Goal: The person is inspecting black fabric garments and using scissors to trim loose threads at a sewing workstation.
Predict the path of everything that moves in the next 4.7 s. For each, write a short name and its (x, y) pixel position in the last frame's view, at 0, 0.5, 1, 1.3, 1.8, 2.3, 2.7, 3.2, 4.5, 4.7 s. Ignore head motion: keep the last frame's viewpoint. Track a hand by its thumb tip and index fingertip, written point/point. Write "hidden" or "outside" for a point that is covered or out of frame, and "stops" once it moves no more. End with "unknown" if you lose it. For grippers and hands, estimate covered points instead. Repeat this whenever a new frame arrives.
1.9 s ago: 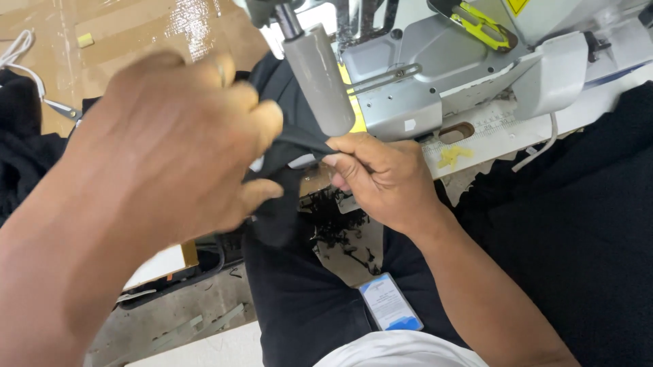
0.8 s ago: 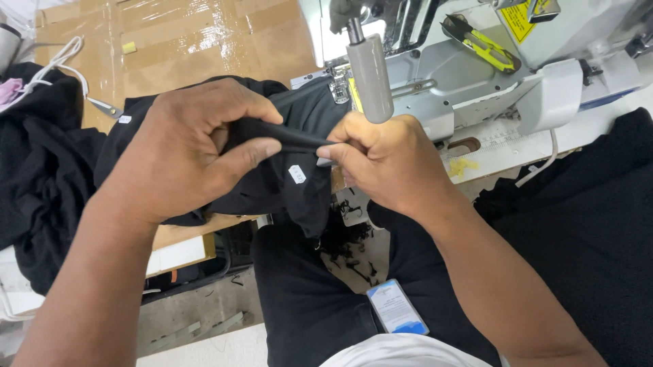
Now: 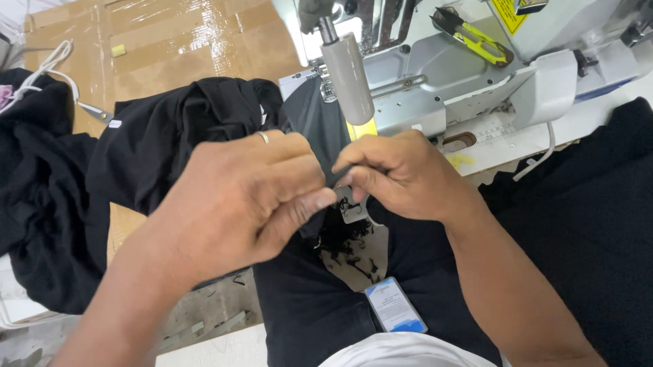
black garment with white sticker: (216, 143) (224, 138) (229, 135) (236, 146) (231, 147) (227, 147) (227, 145) (228, 142) (247, 143) (245, 145)
left hand: (329, 190)/(297, 200) (325, 171)/(291, 166) (316, 195)/(320, 187) (353, 207)/(349, 219) (348, 210)/(339, 229) (339, 189)/(320, 181) (328, 196)/(324, 208) (327, 175)/(324, 163) (251, 120)/(241, 130) (256, 119)/(249, 123)
right hand: (345, 172)/(338, 176) (354, 188)/(351, 186) (352, 169)/(342, 163) (356, 181)/(346, 175) (348, 183)/(341, 181) (357, 187)/(349, 178) (352, 182)/(340, 173) (360, 185)/(351, 184) (353, 154)/(350, 122) (338, 122)/(328, 104)

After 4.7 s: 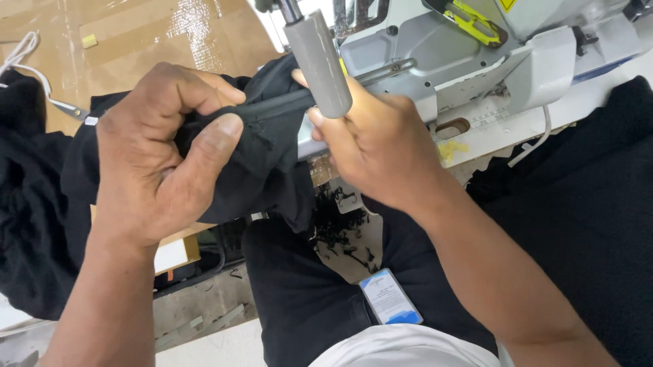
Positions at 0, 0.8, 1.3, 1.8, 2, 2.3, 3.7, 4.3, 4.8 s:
left hand: (228, 116)/(221, 120) (255, 102)/(240, 113) (291, 139)/(303, 142) (284, 144)/(287, 152) (331, 184)/(325, 190) (329, 166)/(333, 173) (296, 148)/(301, 176) (309, 145)/(334, 128) (295, 142)/(324, 117)
right hand: (321, 115)/(309, 96) (311, 132)/(338, 155) (335, 192)/(345, 187) (325, 174)/(346, 177) (337, 159)/(330, 154) (349, 171)/(340, 172) (350, 171)/(344, 163) (356, 168)/(350, 156) (350, 150)/(341, 145)

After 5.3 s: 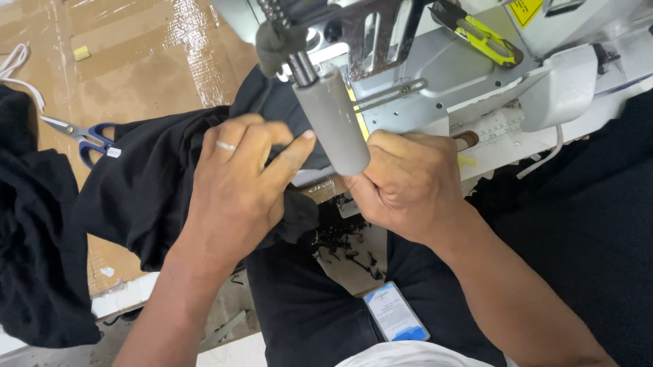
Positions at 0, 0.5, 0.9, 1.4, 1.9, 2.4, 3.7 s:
left hand: (272, 149)/(308, 139) (278, 172)/(296, 150) (277, 121)/(290, 120) (278, 127)/(303, 129) (272, 128)/(285, 114) (289, 129)/(313, 113) (288, 157)/(322, 133)
right hand: (351, 148)/(387, 190) (358, 130)/(396, 175) (332, 131)/(354, 148) (346, 142)/(360, 165) (328, 121)/(313, 106) (320, 147)/(322, 115) (353, 161)/(343, 156)

